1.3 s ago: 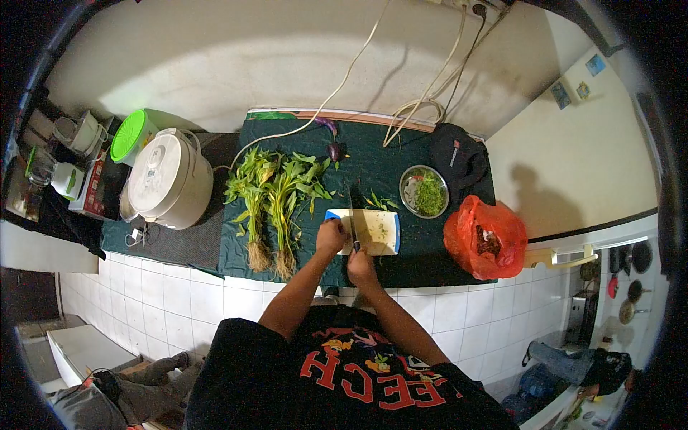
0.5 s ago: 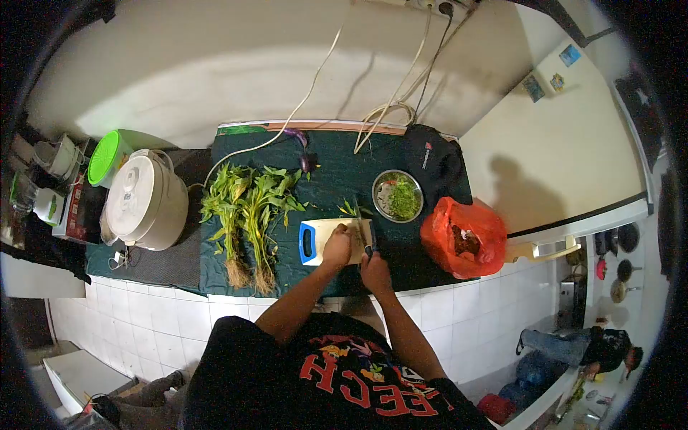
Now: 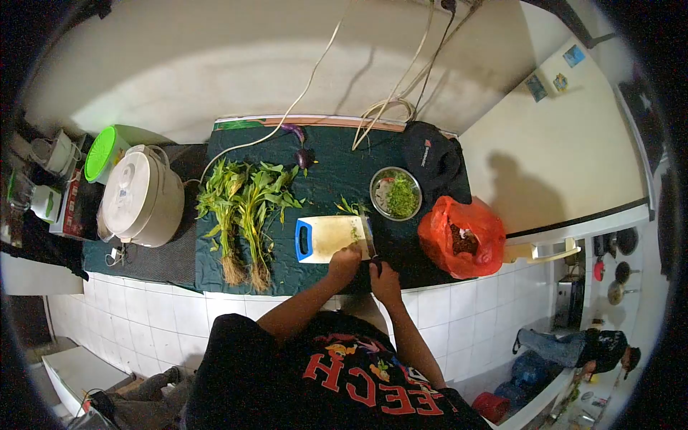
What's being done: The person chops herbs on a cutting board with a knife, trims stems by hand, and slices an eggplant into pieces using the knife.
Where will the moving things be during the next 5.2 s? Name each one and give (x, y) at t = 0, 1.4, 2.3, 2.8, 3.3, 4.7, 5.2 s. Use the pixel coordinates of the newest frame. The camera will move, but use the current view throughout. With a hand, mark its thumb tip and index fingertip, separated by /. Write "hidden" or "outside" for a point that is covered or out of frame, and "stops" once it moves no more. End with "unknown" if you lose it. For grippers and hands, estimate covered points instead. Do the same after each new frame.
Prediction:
kitchen knife with black handle: (369, 236) (348, 227) (343, 233) (340, 225) (338, 228) (334, 223) (332, 227)
left hand: (357, 256)/(355, 253) (329, 242)/(331, 239) (323, 251)/(330, 245) (322, 252)/(329, 246) (323, 250)/(330, 244) (325, 249)/(327, 244) (324, 245)/(322, 242)
right hand: (373, 265)/(380, 268) (351, 258)/(361, 260) (344, 262)/(353, 265) (343, 256)/(352, 255) (333, 261)/(343, 257) stops

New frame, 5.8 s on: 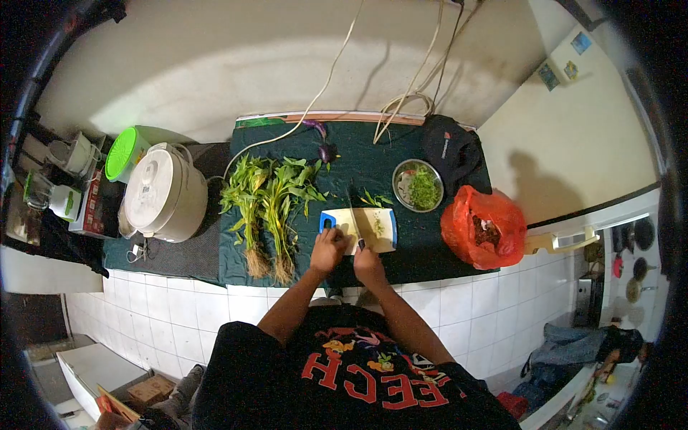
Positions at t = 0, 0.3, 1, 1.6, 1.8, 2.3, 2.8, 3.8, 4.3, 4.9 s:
kitchen knife with black handle: (355, 218) (355, 222) (352, 220) (363, 227) (375, 228) (381, 234) (393, 248) (413, 234) stops
left hand: (343, 245)/(350, 237) (342, 246)/(350, 238) (342, 247)/(348, 238) (351, 245)/(354, 239) (363, 239)/(366, 235) (377, 242)/(398, 230) (374, 210)/(374, 206) (369, 186)/(369, 183) (360, 216)/(360, 208) (361, 217)/(359, 212)
right hand: (356, 250)/(363, 253) (357, 253)/(363, 260) (352, 250)/(359, 252) (366, 257)/(375, 258) (384, 257)/(393, 259) (401, 261)/(409, 257) (417, 276)/(423, 270) (430, 263)/(438, 257) (389, 209)/(390, 208) (379, 202)/(380, 203)

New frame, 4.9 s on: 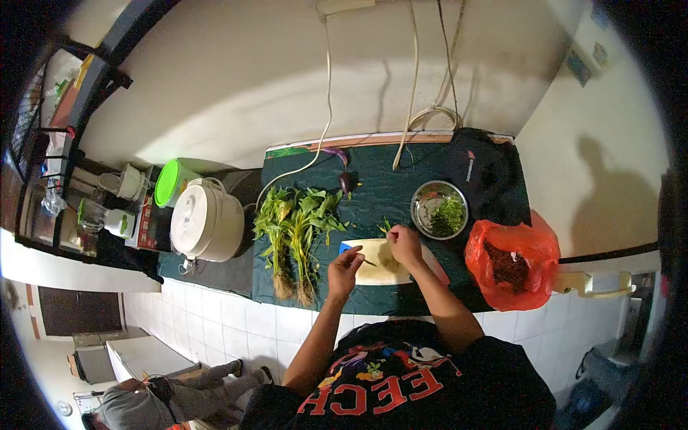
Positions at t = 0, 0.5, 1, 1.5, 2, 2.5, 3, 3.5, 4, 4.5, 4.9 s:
small bunch of green stems: (386, 229) (373, 265) (358, 271) (335, 271) (348, 272) (378, 267) (371, 263) (368, 266) (370, 268) (365, 281) (365, 296)
left hand: (363, 256)/(362, 251) (367, 260)/(371, 254) (353, 262)/(359, 261) (327, 267)/(333, 266) (343, 270)/(348, 268) (370, 266)/(377, 260) (368, 262)/(369, 256) (366, 261)/(366, 258) (372, 265)/(373, 262) (368, 281)/(370, 272) (365, 294)/(364, 279)
right hand: (392, 235)/(394, 236) (373, 264)/(376, 262) (380, 269)/(383, 268) (358, 268)/(359, 267) (358, 269)/(359, 273) (382, 253)/(382, 249) (377, 253)/(371, 260) (373, 258)/(374, 264) (379, 269)/(379, 276) (373, 288)/(369, 278) (373, 301)/(370, 293)

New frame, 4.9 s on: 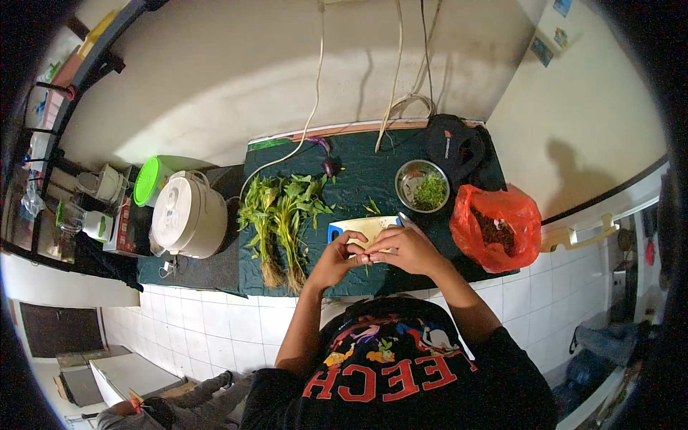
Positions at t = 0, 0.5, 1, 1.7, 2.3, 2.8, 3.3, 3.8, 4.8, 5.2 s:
small bunch of green stems: (367, 259) (370, 255) (349, 253) (329, 262) (341, 247) (358, 236) (370, 236) (368, 236) (371, 246) (366, 248)
left hand: (367, 256)/(364, 241) (376, 261)/(374, 251) (352, 254)/(351, 247) (328, 265)/(329, 262) (339, 251)/(342, 248) (349, 231)/(353, 228) (360, 228)/(365, 225) (357, 227)/(362, 223) (369, 235)/(372, 235) (368, 236)/(370, 236)
right hand: (378, 258)/(373, 251) (380, 258)/(379, 253) (371, 231)/(372, 230) (369, 207)/(370, 206) (366, 207)/(369, 207) (359, 232)/(360, 230) (369, 230)/(370, 228) (367, 227)/(367, 225) (374, 229)/(371, 219) (373, 235)/(374, 232)

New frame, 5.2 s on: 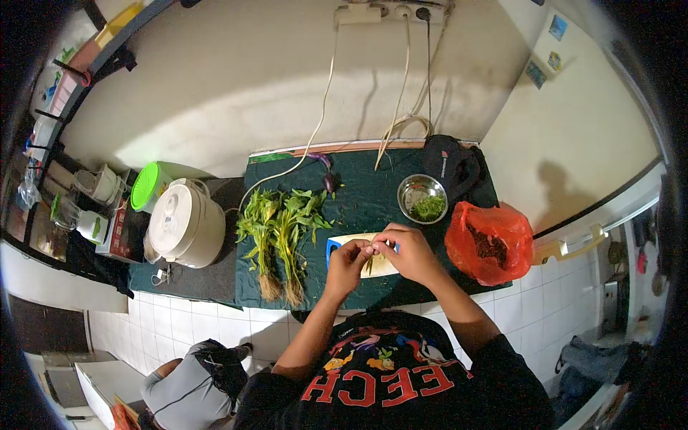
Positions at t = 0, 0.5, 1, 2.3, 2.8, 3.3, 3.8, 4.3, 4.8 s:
small bunch of green stems: (371, 259) (375, 258) (372, 264) (360, 244) (358, 248) (369, 262) (376, 255) (374, 242) (369, 232)
left hand: (372, 248)/(374, 248) (375, 252)/(379, 248) (374, 256)/(380, 254) (357, 254)/(363, 247) (351, 252)/(359, 249) (373, 260)/(376, 258) (383, 258)/(381, 252) (372, 238)/(376, 239) (363, 233)/(371, 229)
right hand: (378, 246)/(379, 243) (384, 243)/(388, 241) (386, 256)/(381, 248) (365, 258)/(361, 260) (362, 264)/(360, 263) (386, 260)/(372, 251) (387, 250)/(384, 244) (382, 239)/(381, 232) (376, 256)/(371, 233)

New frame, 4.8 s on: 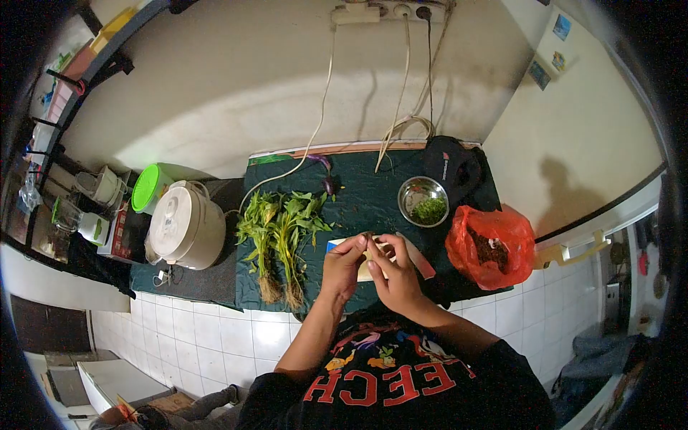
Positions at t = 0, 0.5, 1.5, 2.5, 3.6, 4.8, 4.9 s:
kitchen knife with black handle: (421, 259) (421, 259) (421, 259) (403, 258) (376, 262) (373, 261) (373, 255)
small bunch of green stems: (367, 239) (375, 256) (401, 276) (338, 268) (369, 258) stops
left hand: (361, 239)/(369, 235) (372, 255)/(379, 261) (393, 286)/(398, 276) (339, 267)/(338, 263) (369, 263)/(369, 259) stops
right hand: (373, 264)/(368, 241) (385, 256)/(377, 244) (404, 278)/(404, 276) (408, 287)/(414, 278) (379, 294)/(387, 292) (376, 291)/(382, 292) (373, 286)/(380, 282)

